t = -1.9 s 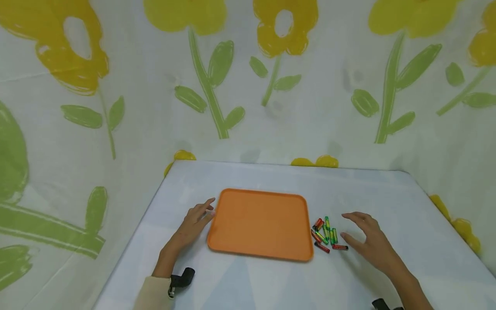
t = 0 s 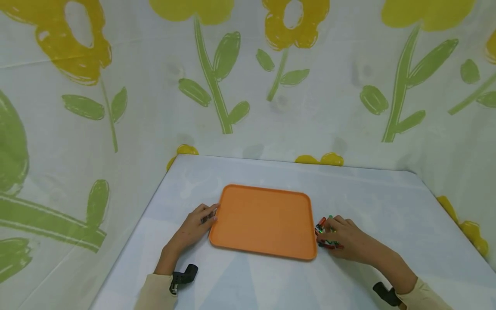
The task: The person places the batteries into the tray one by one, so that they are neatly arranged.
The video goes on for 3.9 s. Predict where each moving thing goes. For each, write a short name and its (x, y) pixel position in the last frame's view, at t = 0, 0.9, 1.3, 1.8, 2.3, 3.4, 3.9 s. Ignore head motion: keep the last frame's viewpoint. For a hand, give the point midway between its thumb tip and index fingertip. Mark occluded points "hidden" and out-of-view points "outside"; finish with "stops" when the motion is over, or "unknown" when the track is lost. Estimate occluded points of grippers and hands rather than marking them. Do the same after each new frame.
red and black battery: (325, 245) (324, 247) (321, 236) (298, 225) (278, 220) (241, 213) (230, 212)
right hand: (323, 249) (323, 247) (319, 240) (297, 230) (277, 223) (238, 217) (227, 214)

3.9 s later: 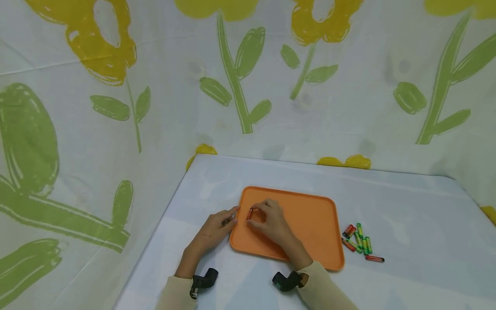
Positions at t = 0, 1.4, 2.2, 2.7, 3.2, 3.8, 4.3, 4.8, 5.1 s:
red and black battery: (375, 258) (375, 258) (375, 258) (375, 258) (377, 255) (369, 248) (334, 229) (297, 221) (283, 218)
right hand: (248, 217) (249, 215) (346, 243) (374, 260) (380, 267) (368, 253) (332, 236) (296, 227) (281, 224)

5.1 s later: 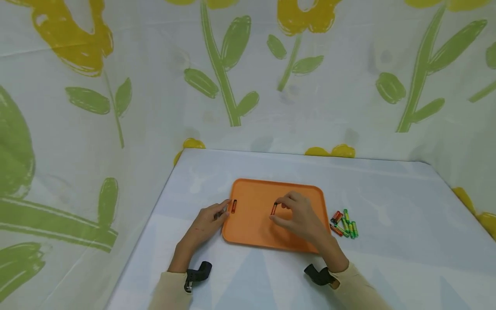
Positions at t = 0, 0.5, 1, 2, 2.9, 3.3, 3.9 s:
red and black battery: (274, 209) (257, 208) (249, 207) (239, 206) stops
right hand: (272, 214) (256, 213) (246, 212) (236, 209) (247, 213) (282, 215) (324, 217)

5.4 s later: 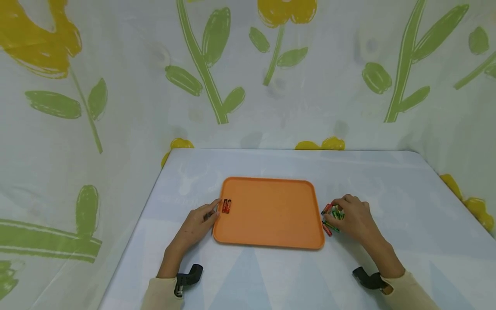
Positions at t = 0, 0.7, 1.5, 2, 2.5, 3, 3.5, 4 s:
red and black battery: (325, 209) (298, 209) (265, 210) (250, 210) (241, 208) (237, 208) (232, 206) (232, 206)
right hand: (328, 213) (297, 214) (264, 216) (249, 214) (240, 212) (235, 211) (231, 210) (233, 208)

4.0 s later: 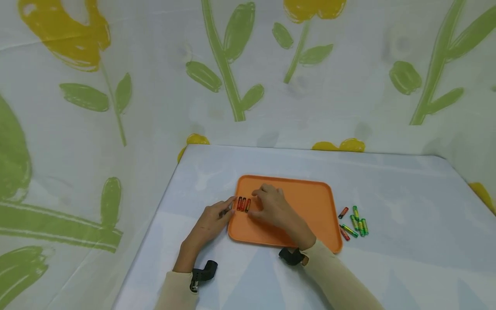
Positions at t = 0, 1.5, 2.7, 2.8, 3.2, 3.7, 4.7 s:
red and black battery: (343, 213) (343, 213) (344, 211) (344, 211) (336, 209) (304, 213) (270, 210)
right hand: (249, 206) (340, 214) (343, 217) (343, 216) (336, 214) (302, 218) (268, 215)

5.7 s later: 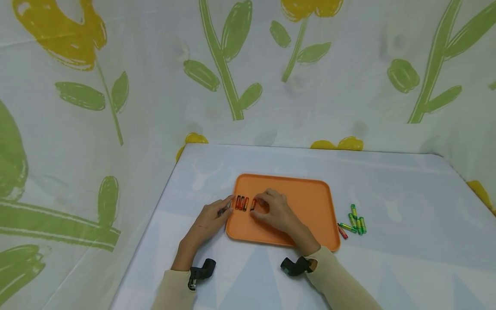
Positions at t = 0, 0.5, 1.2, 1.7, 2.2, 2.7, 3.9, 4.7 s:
red and black battery: (343, 232) (343, 232) (343, 232) (343, 232) (343, 232) (343, 231) (325, 220) (287, 210)
right hand: (251, 208) (249, 207) (258, 209) (314, 217) (340, 230) (341, 232) (324, 225) (286, 215)

